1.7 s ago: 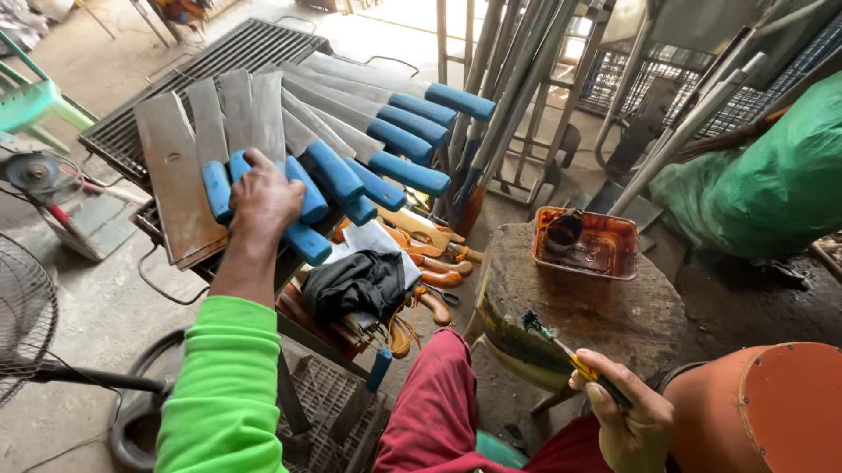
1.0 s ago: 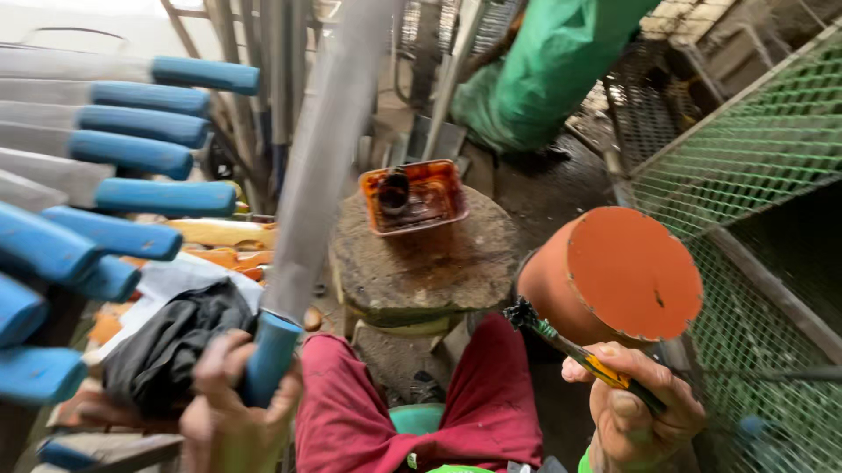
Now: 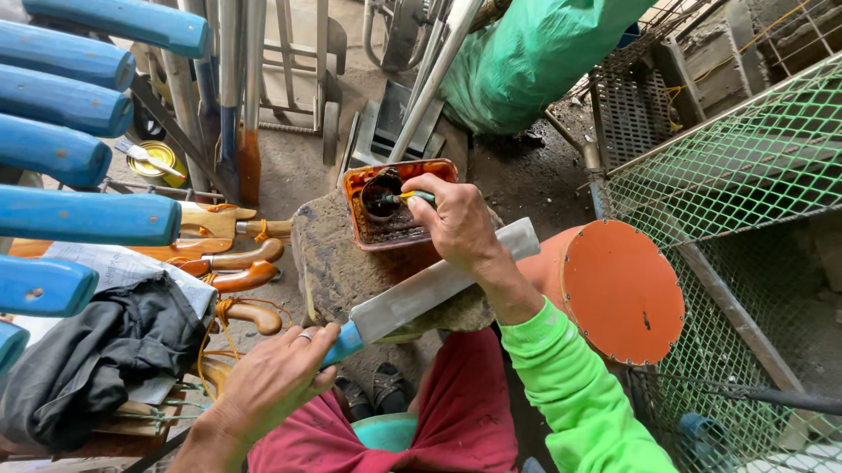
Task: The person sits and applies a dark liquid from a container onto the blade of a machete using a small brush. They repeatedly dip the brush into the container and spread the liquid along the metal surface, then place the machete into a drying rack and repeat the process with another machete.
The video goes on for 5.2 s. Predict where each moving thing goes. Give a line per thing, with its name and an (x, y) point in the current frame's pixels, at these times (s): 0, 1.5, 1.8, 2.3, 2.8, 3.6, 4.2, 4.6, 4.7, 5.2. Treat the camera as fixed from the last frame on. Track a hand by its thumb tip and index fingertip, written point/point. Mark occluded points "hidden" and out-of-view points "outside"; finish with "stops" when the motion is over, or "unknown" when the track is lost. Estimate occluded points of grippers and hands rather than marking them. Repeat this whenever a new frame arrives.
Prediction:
machete with blue handle: (401, 302) (392, 298) (379, 297) (378, 300) (376, 299) (373, 288) (385, 278) (378, 279) (377, 290) (394, 307)
small brush with yellow and green handle: (407, 197) (397, 208) (436, 274) (482, 287) (455, 303) (398, 303) (393, 282) (395, 286) (435, 284) (402, 319)
left hand: (331, 373)/(330, 329) (263, 346)/(266, 338) (249, 341)/(253, 336) (250, 338)/(252, 331) (290, 372)/(276, 361) (293, 332)/(291, 327) (295, 326)/(295, 325) (291, 337)/(291, 339) (291, 342)/(286, 340) (296, 349)/(290, 337)
right hand: (409, 201)/(405, 189) (408, 219)/(403, 200) (454, 281)/(440, 267) (490, 293)/(480, 280) (468, 312)/(459, 297) (414, 315)/(408, 297) (401, 291)/(389, 270) (417, 300)/(407, 284) (445, 290)/(437, 274) (418, 333)/(411, 314)

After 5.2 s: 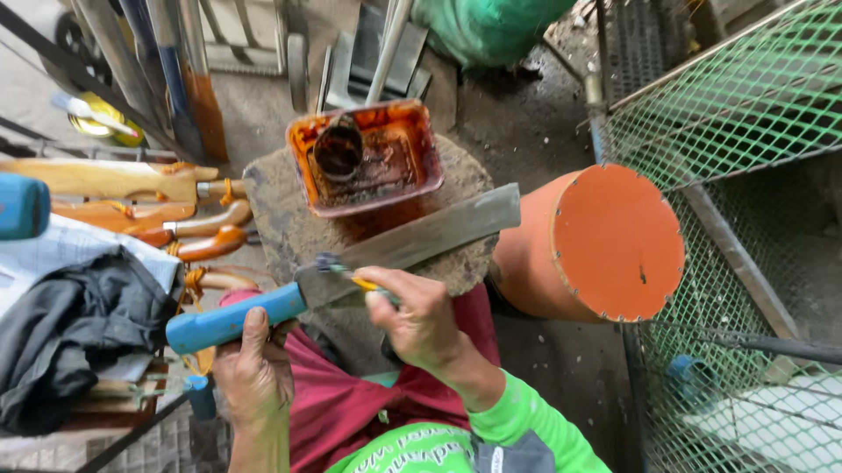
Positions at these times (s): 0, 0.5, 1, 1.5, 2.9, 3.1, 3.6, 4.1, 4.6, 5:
small brush with yellow and green handle: (358, 280) (408, 268) (533, 209) (539, 208) (469, 263) (407, 286) (341, 317) (347, 294) (329, 289) (334, 287)
left hand: (254, 314)/(248, 302) (265, 306)/(259, 293) (261, 308)/(253, 289) (260, 307)/(254, 294) (257, 298)/(245, 288) stops
right hand: (377, 294)/(368, 274) (433, 276)/(425, 257) (537, 219)/(533, 203) (541, 221)/(538, 206) (473, 276)/(466, 257) (421, 299)/(413, 280) (355, 331)/(345, 308) (355, 307)/(346, 288) (347, 299)/(337, 279) (351, 296)/(342, 275)

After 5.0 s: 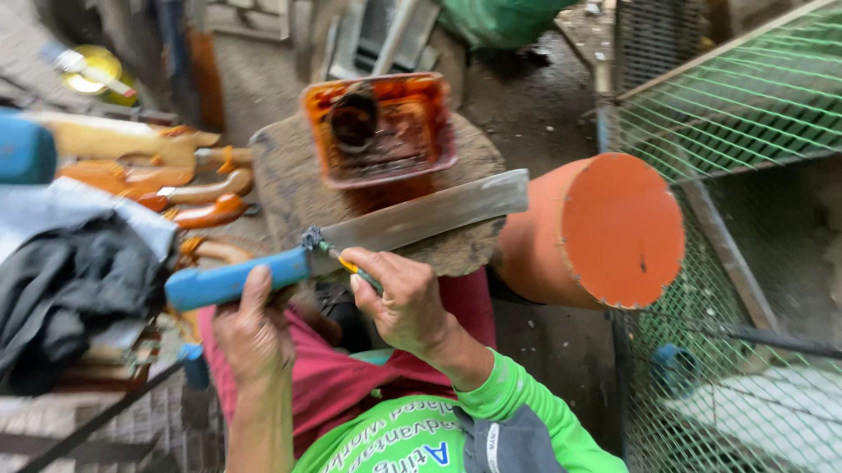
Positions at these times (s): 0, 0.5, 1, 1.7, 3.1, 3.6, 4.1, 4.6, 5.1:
small brush with yellow and green handle: (345, 261) (547, 192) (447, 255) (499, 240) (555, 186) (567, 231) (405, 272) (490, 237) (346, 262)
right hand: (362, 273)/(354, 249) (553, 202)/(548, 186) (465, 264)/(461, 243) (515, 253)/(513, 233) (563, 196)/(559, 182) (574, 240)/(571, 224) (416, 286)/(407, 264) (494, 250)/(487, 230) (359, 274)/(349, 252)

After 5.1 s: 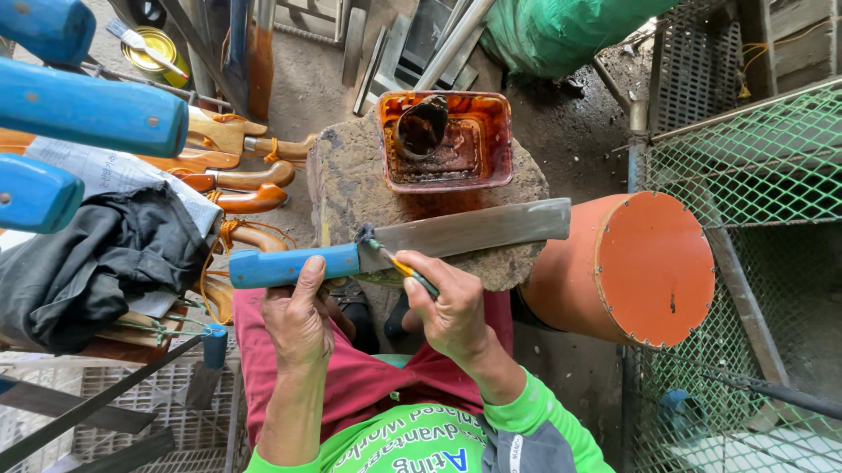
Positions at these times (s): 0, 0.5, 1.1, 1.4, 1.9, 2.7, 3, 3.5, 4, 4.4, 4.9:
machete with blue handle: (405, 242) (401, 242) (395, 246) (396, 247) (408, 242) (420, 246) (441, 253) (419, 239) (424, 257) stops
small brush with yellow and green handle: (400, 265) (434, 262) (522, 262) (580, 257) (555, 267) (590, 277) (602, 319) (505, 314) (443, 295) (529, 260) (499, 274)
left hand: (316, 261)/(309, 253) (312, 261)/(303, 249) (305, 260)/(292, 247) (300, 264)/(280, 254) (270, 276)/(259, 265) (289, 292)/(266, 241) (304, 313)/(282, 267) (277, 283)/(273, 286) (282, 271)/(284, 279) (277, 266)/(289, 269) (287, 260)/(289, 255)
right hand: (411, 279)/(405, 256) (450, 274)/(442, 252) (536, 273)/(527, 253) (581, 264)/(579, 245) (562, 276)/(556, 258) (600, 288)/(592, 268) (628, 339)/(616, 310) (525, 330)/(511, 306) (459, 309)/(447, 288) (530, 268)/(522, 250) (502, 284)/(497, 263)

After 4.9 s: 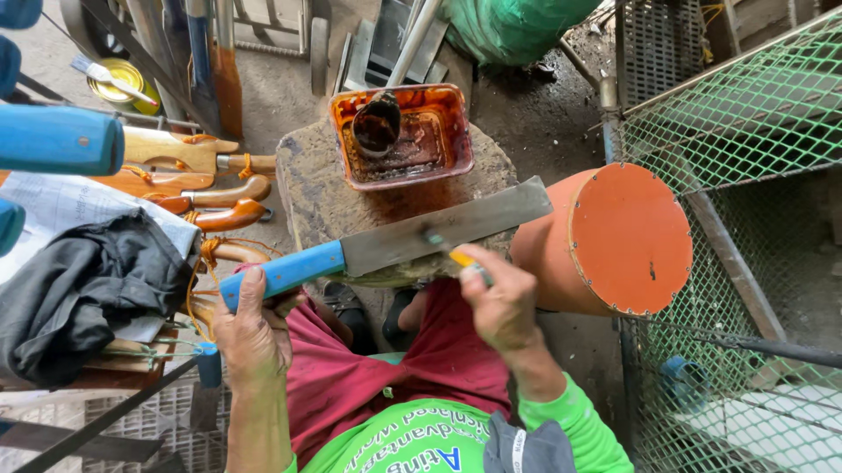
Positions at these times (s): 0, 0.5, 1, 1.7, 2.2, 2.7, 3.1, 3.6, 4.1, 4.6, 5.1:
small brush with yellow and green handle: (459, 258) (411, 258) (414, 246) (451, 260) (378, 298) (495, 247) (505, 242) (434, 248) (462, 244) (547, 208) (542, 205)
right hand: (464, 267)/(457, 247) (409, 275)/(404, 252) (423, 255)/(417, 235) (456, 274)/(450, 253) (396, 307)/(387, 286) (495, 260)/(489, 241) (510, 250)/(505, 232) (450, 261)/(445, 241) (485, 253)/(479, 233) (554, 215)/(553, 198) (543, 216)/(541, 196)

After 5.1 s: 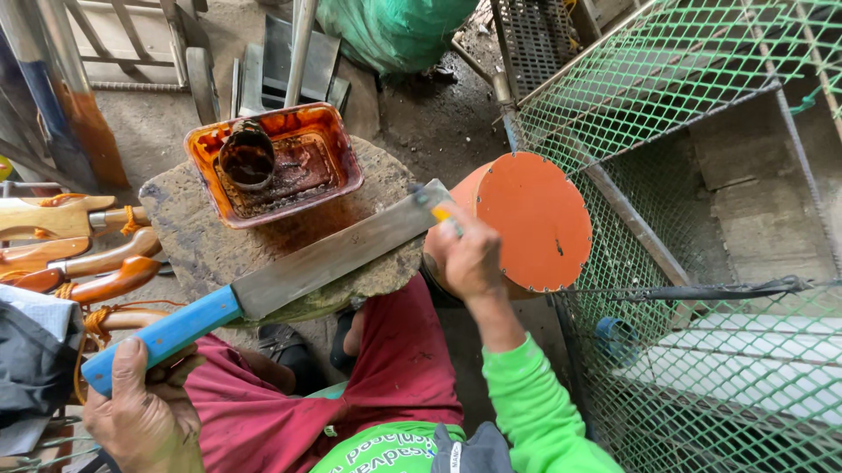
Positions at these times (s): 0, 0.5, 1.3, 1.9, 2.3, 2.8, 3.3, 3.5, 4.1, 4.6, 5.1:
small brush with yellow and green handle: (439, 213) (426, 226) (461, 227) (476, 216) (424, 254) (387, 279) (394, 268) (438, 253) (471, 227) (453, 228) (459, 224)
right hand: (442, 223)/(437, 204) (432, 242)/(426, 224) (465, 236)/(461, 218) (477, 229)/(476, 211) (437, 279)/(429, 253) (403, 308)/(389, 285) (405, 292)/(396, 272) (447, 266)/(440, 240) (469, 246)/(468, 221) (455, 240)/(456, 211) (459, 238)/(457, 211)

